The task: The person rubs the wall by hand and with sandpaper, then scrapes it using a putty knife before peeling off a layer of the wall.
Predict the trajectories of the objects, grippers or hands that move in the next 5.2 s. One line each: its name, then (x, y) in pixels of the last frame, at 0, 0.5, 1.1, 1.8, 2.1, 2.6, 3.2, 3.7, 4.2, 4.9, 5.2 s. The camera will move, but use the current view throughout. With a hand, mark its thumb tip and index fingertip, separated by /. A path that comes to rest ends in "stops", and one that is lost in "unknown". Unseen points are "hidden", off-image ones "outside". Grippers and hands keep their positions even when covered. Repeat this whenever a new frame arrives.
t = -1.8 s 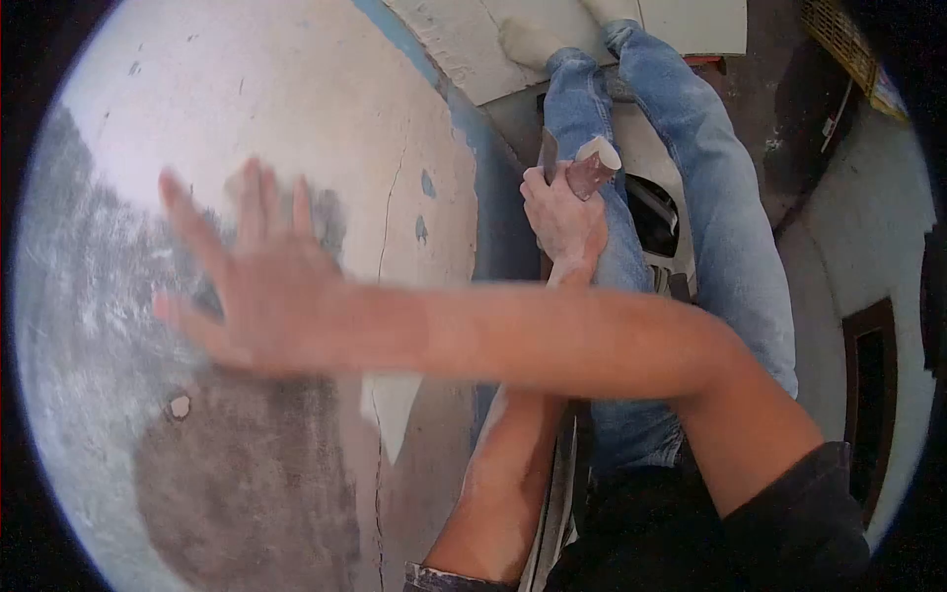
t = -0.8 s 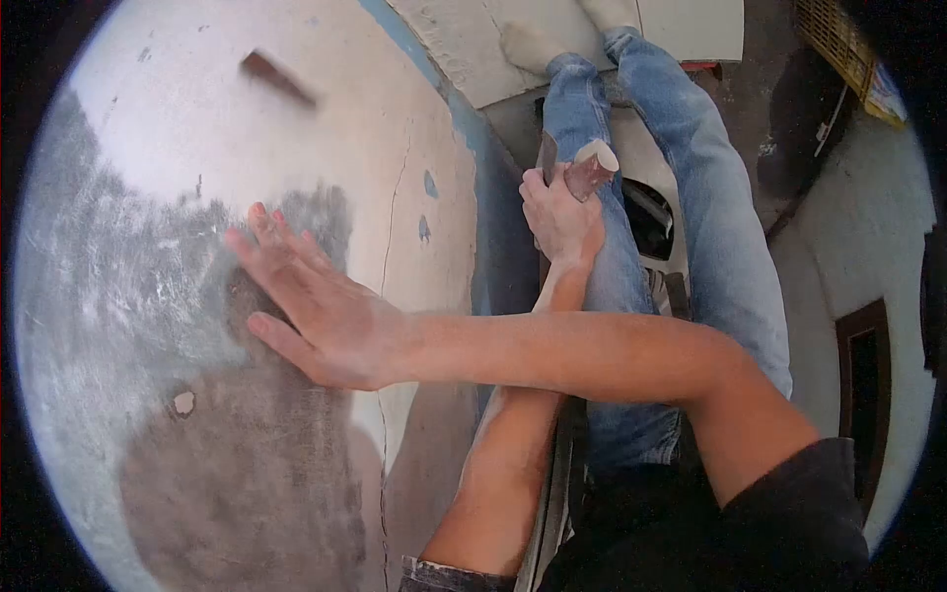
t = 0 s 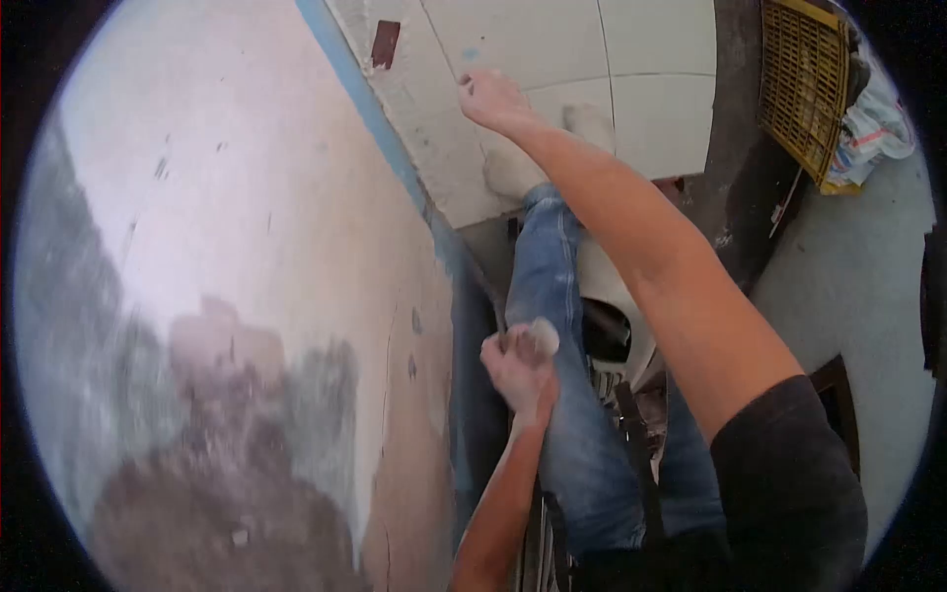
small folded sandpaper: (385, 44) (379, 50) (335, 140) (368, 438) (745, 463) hidden hidden hidden hidden hidden hidden
putty knife with curled sandpaper: (527, 340) (490, 368) (507, 347) (484, 467) (458, 566) outside hidden hidden hidden outside outside
left hand: (537, 347)/(521, 326) (477, 343)/(482, 340) (522, 349)/(504, 336) (508, 466)/(515, 450) (489, 578)/(488, 538) outside unknown
right hand: (461, 88)/(465, 82) (377, 33)/(391, 15) (342, 137)/(351, 134) (357, 417)/(351, 386) (720, 350)/(695, 344) unknown

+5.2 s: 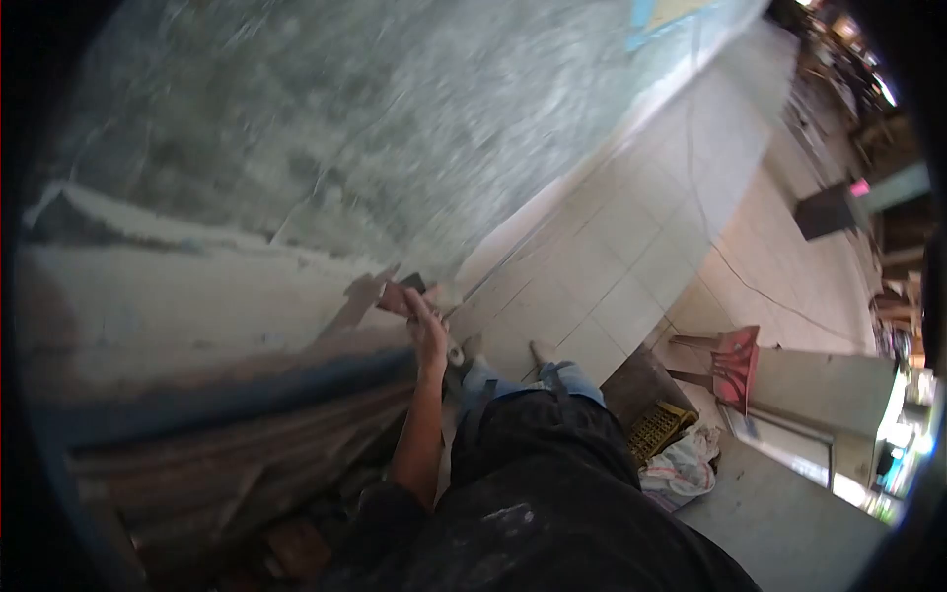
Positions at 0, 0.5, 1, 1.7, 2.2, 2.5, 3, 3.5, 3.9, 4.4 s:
small folded sandpaper: (436, 295) (419, 321) (387, 334) (367, 332) (367, 311) (358, 315) (387, 323) (386, 324) (380, 345) (390, 352)
putty knife with curled sandpaper: (407, 299) (385, 343) (357, 360) (339, 360) (342, 339) (333, 344) (365, 345) (361, 347) (346, 359) (348, 356)
left hand: (407, 290)/(438, 304) (381, 335)/(404, 317) (351, 353)/(374, 334) (330, 356)/(350, 333) (330, 338)/(348, 315) (321, 336)/(341, 312) (354, 324)/(365, 312) (351, 339)/(368, 321) (338, 355)/(364, 341) (344, 353)/(375, 343)
right hand: (620, 467)/(611, 471) (662, 441)/(653, 450) (635, 419)/(624, 429) (621, 406)/(613, 420) (643, 403)/(631, 416) (658, 399)/(640, 416) (655, 417)/(634, 425) (633, 409)/(622, 420) (587, 471)/(582, 448) (552, 451)/(560, 426)

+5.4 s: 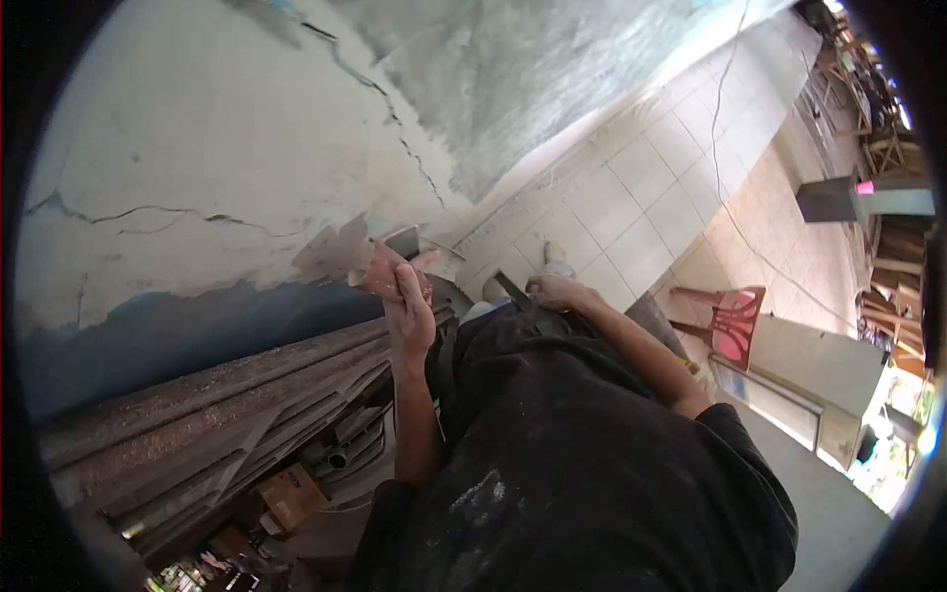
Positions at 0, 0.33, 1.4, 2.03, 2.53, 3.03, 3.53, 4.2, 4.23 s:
putty knife with curled sandpaper: (391, 266) (404, 250) (209, 333) (214, 272) (269, 247) hidden hidden hidden hidden
left hand: (399, 265)/(433, 257) (409, 245)/(434, 253) (192, 361)/(263, 274) (223, 269)/(259, 251) (307, 255)/(308, 250) unknown
right hand: (532, 293)/(530, 292) (495, 264)/(478, 239) unknown

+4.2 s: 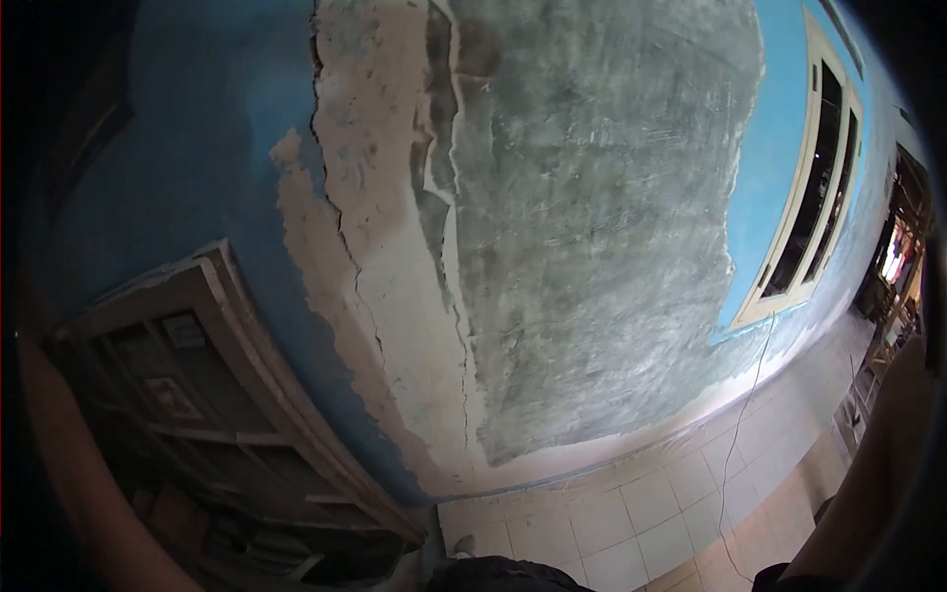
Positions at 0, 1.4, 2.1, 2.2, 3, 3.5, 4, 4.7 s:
small folded sandpaper: hidden (423, 1) (412, 18) outside (411, 83) (418, 106) (412, 120) (413, 86)
left hand: (442, 496)/(437, 477) outside outside outside outside outside outside outside
right hand: (855, 123)/(862, 97) (412, 57)/(411, 11) (398, 68)/(409, 25) (396, 50)/(407, 7) (357, 156)/(350, 97) (361, 178)/(352, 125) (356, 200)/(342, 146) (351, 168)/(343, 114)

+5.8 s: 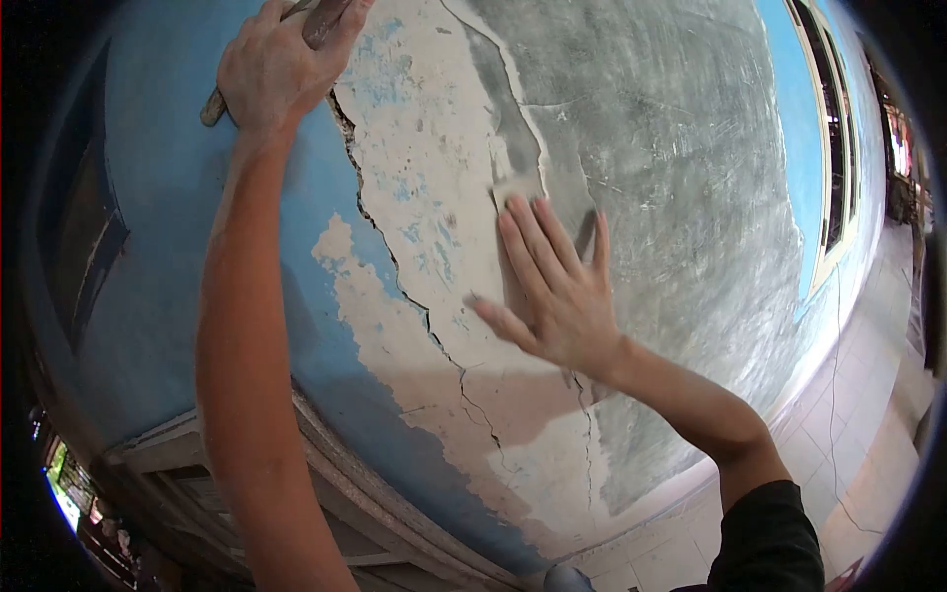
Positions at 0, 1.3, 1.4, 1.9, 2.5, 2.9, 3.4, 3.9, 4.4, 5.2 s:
small folded sandpaper: (515, 204) (489, 198) (496, 231) (470, 241) (426, 224) (437, 265) (471, 284) (489, 279) (506, 282) (536, 366)
putty knife with curled sandpaper: (314, 21) (318, 29) (318, 29) (315, 37) (216, 110) (214, 111) (219, 112) (311, 51) (314, 51) (302, 38)
left hand: (355, 8)/(307, 28) (362, 11)/(315, 35) (357, 13)/(312, 38) (361, 15)/(311, 34) (363, 16)/(316, 31) (366, 15)/(319, 30) (366, 19)/(315, 44) (364, 18)/(307, 47) (372, 16)/(315, 48) (346, 32)/(292, 37)
right hand: (478, 295)/(502, 206) (442, 312)/(434, 236) (455, 337)/(443, 267) (443, 331)/(450, 250) (412, 322)/(396, 253) (421, 359)/(413, 290) (460, 366)/(462, 300) (480, 359)/(485, 300) (482, 364)/(501, 301) (518, 419)/(530, 374)

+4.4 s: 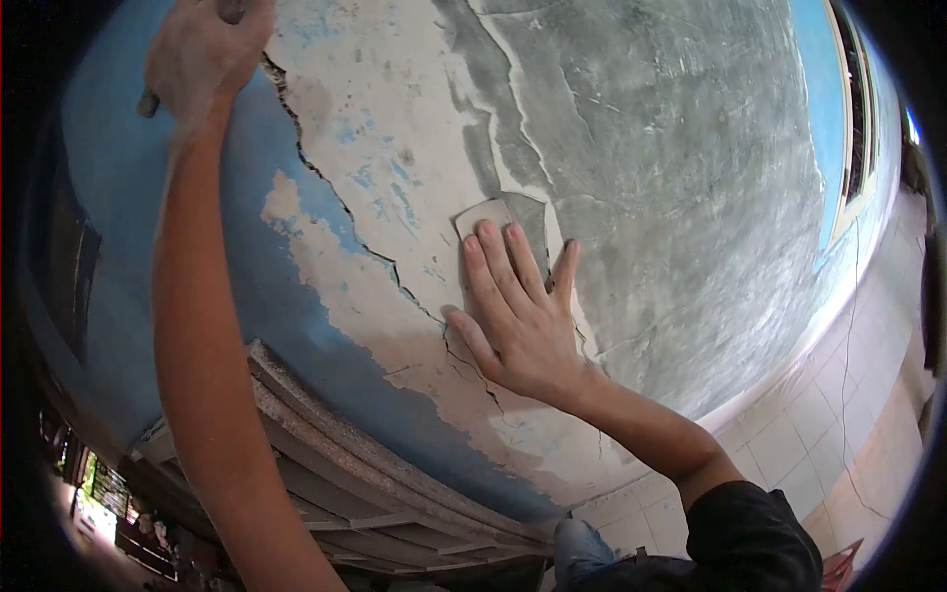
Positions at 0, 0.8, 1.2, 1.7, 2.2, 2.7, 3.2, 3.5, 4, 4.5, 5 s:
small folded sandpaper: (484, 223) (532, 316) (542, 336) (586, 379) (574, 286) (543, 261) (503, 242) (510, 250) (512, 264) (487, 225) (482, 169)
putty knife with curled sandpaper: (228, 10) (225, 1) (227, 7) outside (228, 14) (190, 52) (162, 88) (148, 108) (147, 116) (147, 108) (148, 101)
right hand: (463, 320)/(478, 246) (514, 375)/(523, 326) (517, 387)/(530, 345) (569, 411)/(576, 382) (533, 357)/(564, 303) (507, 340)/(529, 279) (468, 334)/(496, 264) (492, 327)/(490, 270) (487, 344)/(492, 289) (472, 312)/(478, 242) (459, 270)/(476, 186)

